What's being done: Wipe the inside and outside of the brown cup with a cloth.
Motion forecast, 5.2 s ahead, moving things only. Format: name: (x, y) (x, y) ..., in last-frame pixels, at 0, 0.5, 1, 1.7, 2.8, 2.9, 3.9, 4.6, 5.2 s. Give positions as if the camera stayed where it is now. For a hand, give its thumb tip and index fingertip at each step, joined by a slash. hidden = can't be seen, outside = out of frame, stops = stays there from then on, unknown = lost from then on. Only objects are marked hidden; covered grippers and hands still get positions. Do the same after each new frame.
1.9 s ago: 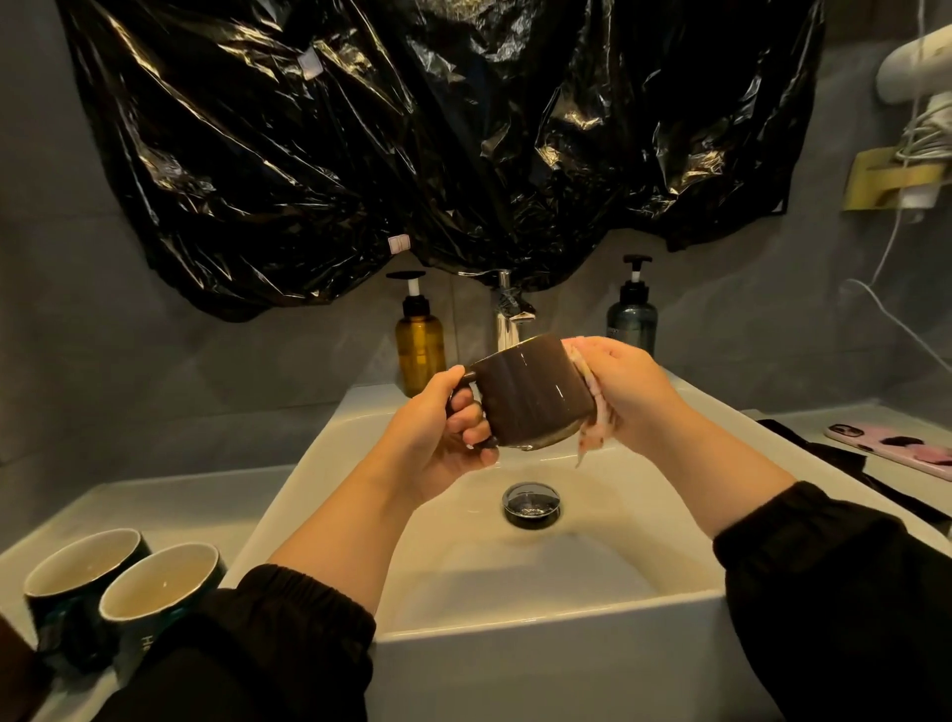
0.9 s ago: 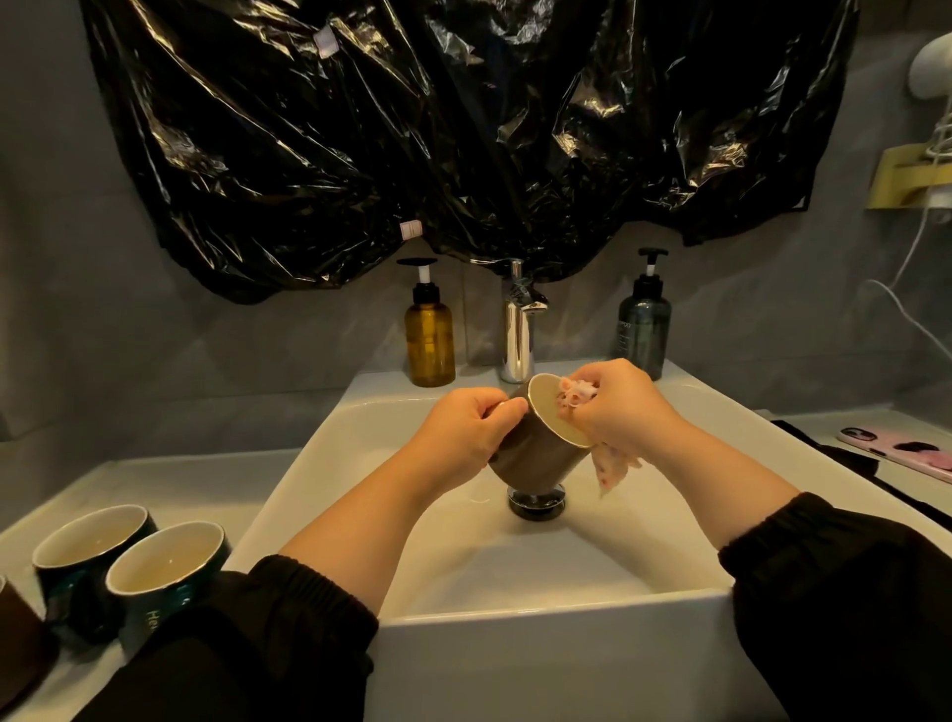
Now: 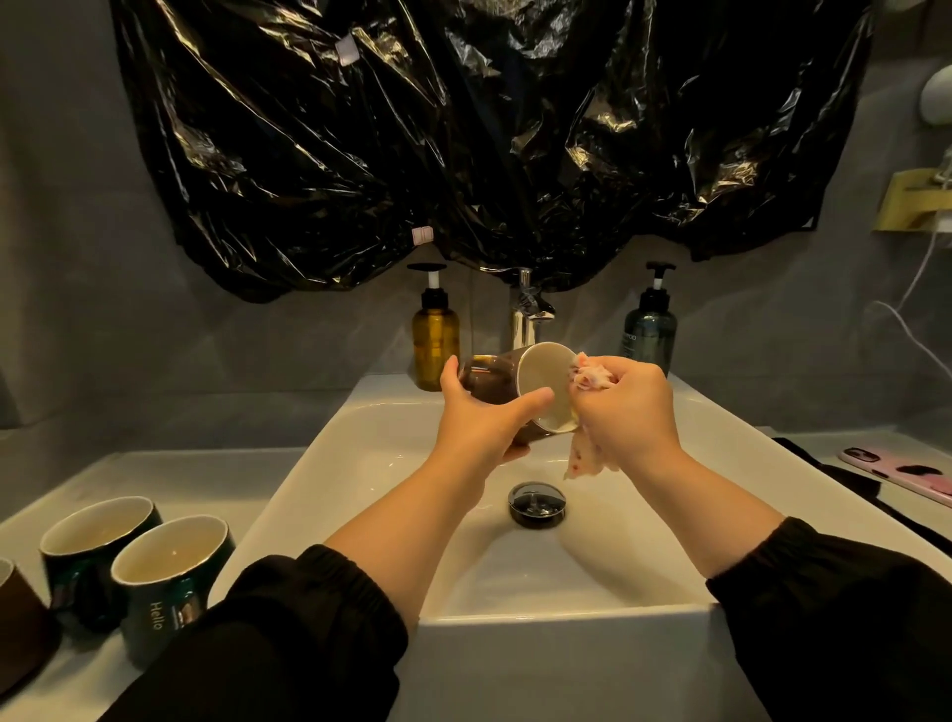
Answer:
brown cup: (527, 390) (543, 433) (553, 451) (551, 434) (523, 402) (533, 410) (572, 437) (562, 425) (567, 420)
pink patterned cloth: (589, 414) (578, 388) (596, 416) (607, 440) (597, 433) (617, 397) (620, 383) (636, 423) (644, 428)
left hand: (550, 389)/(459, 352) (537, 419)/(505, 373) (544, 431)/(528, 390) (541, 420)/(518, 374) (532, 407)/(490, 363) (538, 418)/(502, 361) (563, 443)/(545, 386) (570, 452)/(541, 365) (576, 471)/(550, 353)
right hand: (576, 362)/(565, 371) (557, 351)/(538, 375) (554, 371)/(538, 400) (557, 377)/(540, 398) (562, 384)/(551, 391) (617, 352)/(597, 356) (605, 337)/(573, 358) (607, 355)/(584, 366) (612, 387)/(598, 376)

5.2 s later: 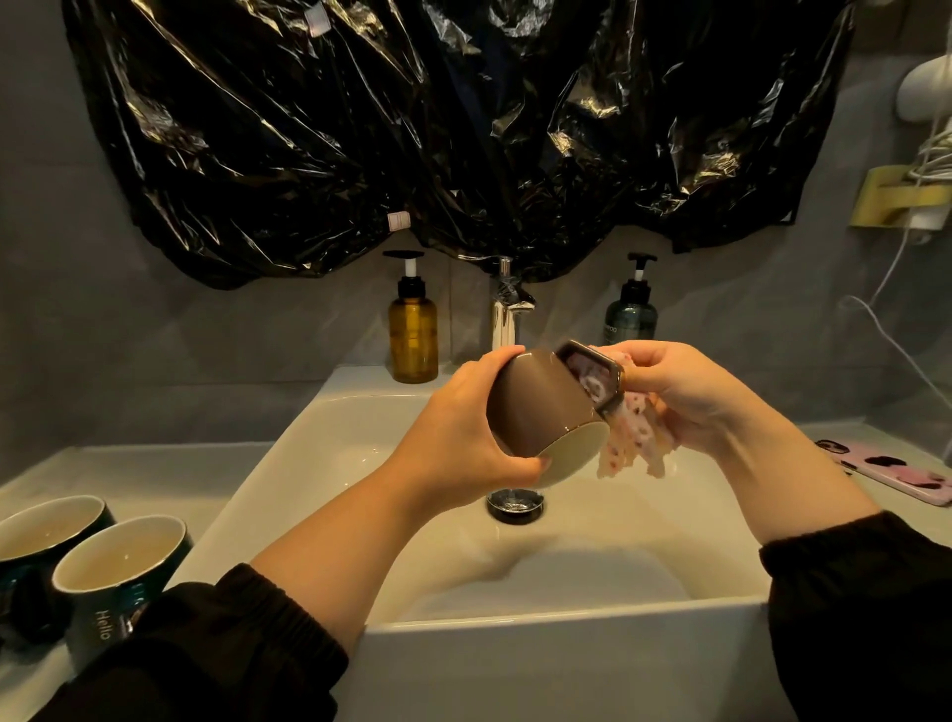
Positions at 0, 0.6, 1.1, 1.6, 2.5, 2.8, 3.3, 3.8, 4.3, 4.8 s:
brown cup: (546, 414) (549, 420) (544, 427) (511, 400) (545, 504) (516, 460) (474, 445) (460, 422) (479, 414) (490, 406)
pink patterned cloth: (625, 421) (623, 424) (617, 426) (590, 424) (556, 437) (578, 391) (476, 414) (455, 400) (474, 367) (481, 362)
left hand: (555, 466)/(530, 345) (557, 474)/(537, 351) (549, 452)/(528, 362) (517, 404)/(480, 351) (518, 413)/(518, 444) (481, 387)/(462, 417) (444, 375)/(450, 402) (422, 369)/(428, 393) (434, 369)/(443, 391) (436, 361)/(447, 388)
right hand: (592, 380)/(579, 368) (587, 386)/(575, 386) (578, 399)/(552, 393) (566, 381)/(542, 389) (533, 439)/(537, 454) (578, 396)/(582, 400) (505, 446)/(455, 392) (483, 446)/(442, 401) (488, 383)/(466, 350) (505, 364)/(483, 329)

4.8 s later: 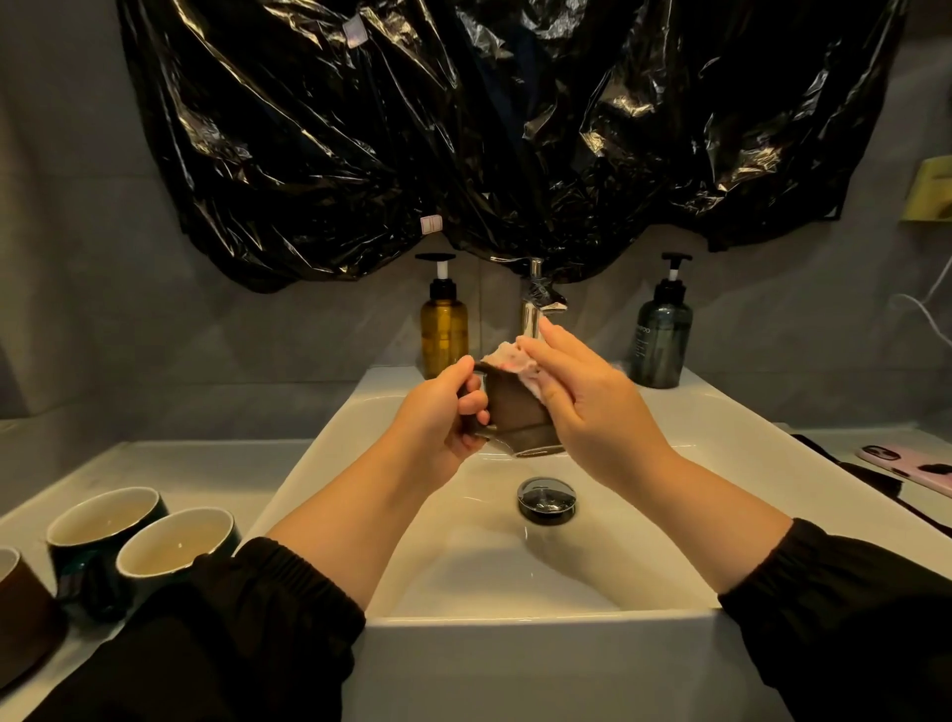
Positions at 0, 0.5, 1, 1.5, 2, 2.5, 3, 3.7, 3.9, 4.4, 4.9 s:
brown cup: (524, 406) (526, 382) (529, 402) (519, 405) (505, 400) (503, 390) (517, 385) (491, 357) (489, 356) (505, 372) (531, 386)
pink patterned cloth: (515, 363) (599, 393) (526, 354) (515, 369) (575, 419) (535, 380) (583, 395) (529, 422) (529, 431) (546, 408) (595, 388)
left hand: (469, 362)/(482, 389) (446, 364)/(458, 382) (458, 377)/(473, 393) (452, 374)/(467, 392) (441, 385)/(458, 392) (466, 402)/(478, 399) (472, 404)/(474, 398) (443, 388)/(457, 381) (448, 390)/(452, 381) (459, 394)/(464, 388) (469, 362)/(481, 383)
right hand: (539, 365)/(516, 330) (597, 343)/(583, 322) (541, 358)/(519, 336) (534, 390)/(515, 371) (562, 381)/(555, 348) (528, 384)/(527, 382) (578, 348)/(562, 340) (506, 387)/(514, 378) (511, 412)/(517, 407) (543, 368)/(536, 362) (598, 334)/(590, 330)

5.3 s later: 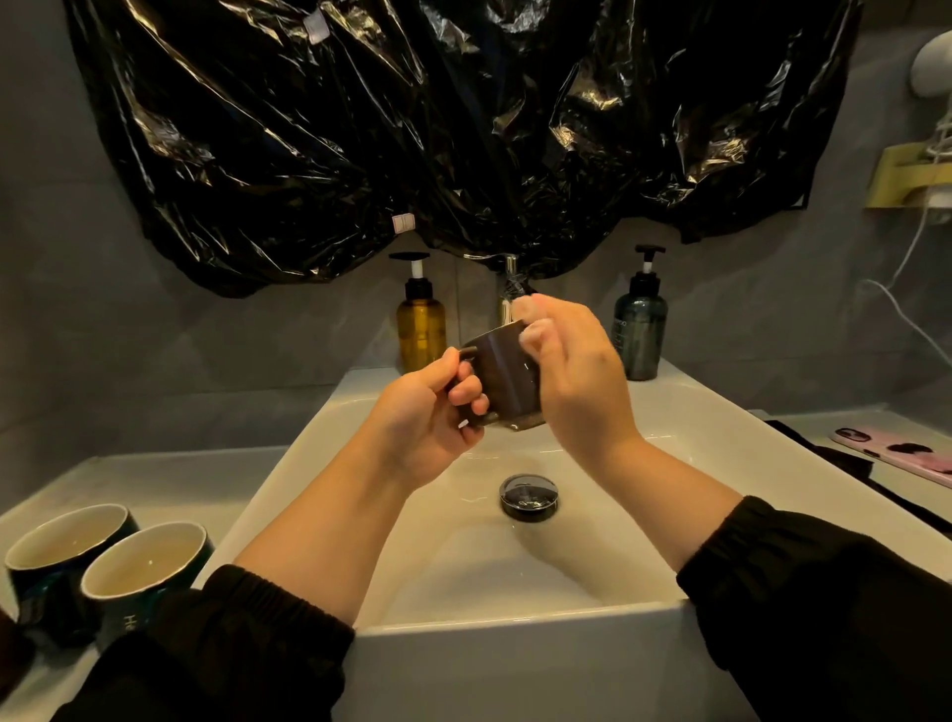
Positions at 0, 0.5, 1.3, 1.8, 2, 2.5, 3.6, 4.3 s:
brown cup: (510, 375) (533, 389) (538, 402) (528, 405) (520, 409) (522, 406) (537, 413) (521, 438)
pink patterned cloth: (528, 319) (555, 340) (601, 409) (594, 371) (540, 355) (544, 367) (620, 454) (575, 349)
left hand: (454, 355)/(467, 379) (486, 376)/(493, 400) (514, 395)/(521, 425) (516, 446)/(512, 440) (519, 472)/(516, 463) (513, 431)/(504, 437) (554, 473)/(499, 336) (544, 444)/(492, 378)
right hand: (542, 317)/(513, 325) (570, 317)/(539, 323) (574, 342)/(546, 361) (591, 344)/(588, 326) (531, 372)/(521, 348) (549, 367)/(525, 376) (559, 425)/(566, 439) (572, 331)/(574, 306)

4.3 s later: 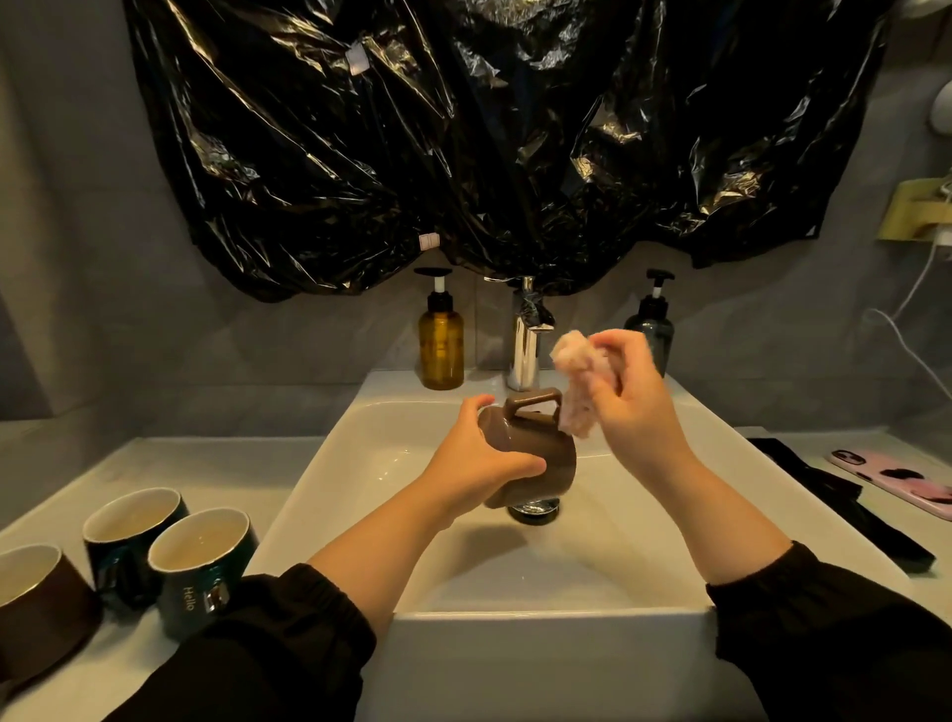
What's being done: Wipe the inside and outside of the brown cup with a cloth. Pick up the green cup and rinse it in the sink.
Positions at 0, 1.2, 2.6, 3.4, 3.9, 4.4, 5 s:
brown cup: (528, 453) (497, 427) (486, 443) (234, 383) (267, 453) (283, 468) (278, 474)
pink patterned cloth: (580, 380) (542, 415) (523, 408) (331, 425) (359, 460) (360, 465) (352, 472)
left hand: (547, 461)/(504, 396) (491, 397)/(474, 402) (442, 417)/(443, 435) (175, 372)/(166, 400) (240, 438)/(247, 453) (257, 457)/(267, 465) (233, 444)/(239, 435)
right hand: (578, 363)/(581, 341) (541, 395)/(531, 364) (515, 417)/(500, 391) (327, 394)/(312, 401) (349, 402)/(341, 440) (343, 407)/(339, 440) (326, 418)/(330, 438)

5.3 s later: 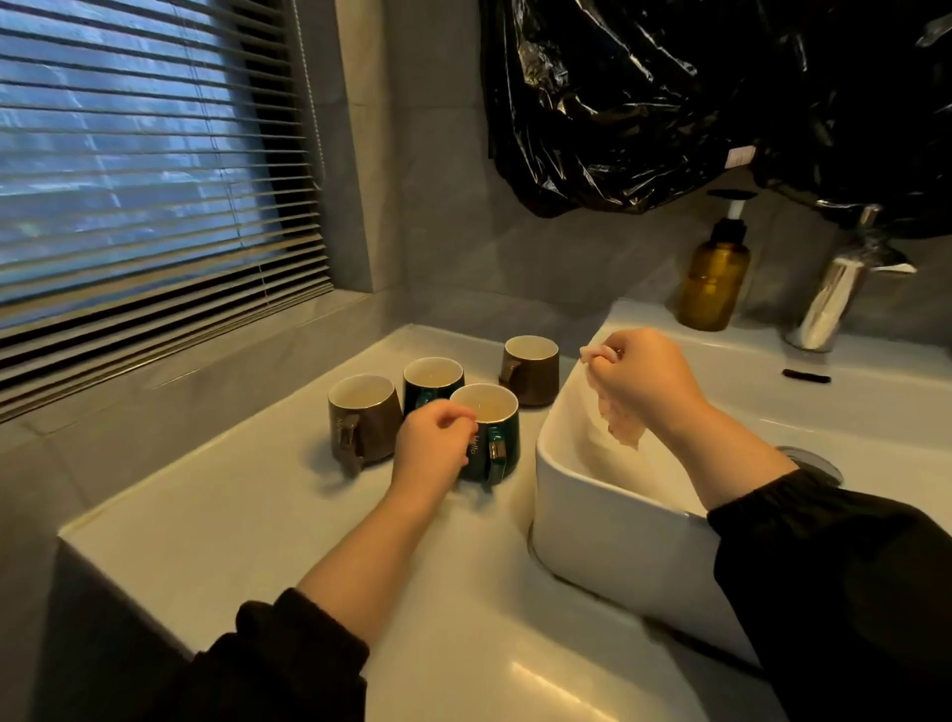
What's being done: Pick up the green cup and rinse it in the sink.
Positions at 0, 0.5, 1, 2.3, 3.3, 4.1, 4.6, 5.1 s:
pink patterned cloth: (616, 405) (616, 426) (510, 382) hidden (466, 463) stops
green Hello cup: (486, 433) (486, 433) (399, 401) (886, 409) (882, 365) (830, 364) (794, 349) (791, 350)
left hand: (466, 420)/(478, 413) (507, 426)/(515, 454) (368, 382)/(374, 414) (835, 415)/(816, 431) (774, 416)/(792, 397) (784, 331)/(797, 350) (740, 318)/(758, 333) (733, 321)/(756, 334)
right hand: (590, 343)/(590, 356) (581, 375)/(586, 362) (482, 339)/(498, 340) (925, 360)/(868, 402) (889, 390)/(939, 313) outside (817, 196)/(828, 196) (832, 183)/(835, 186)

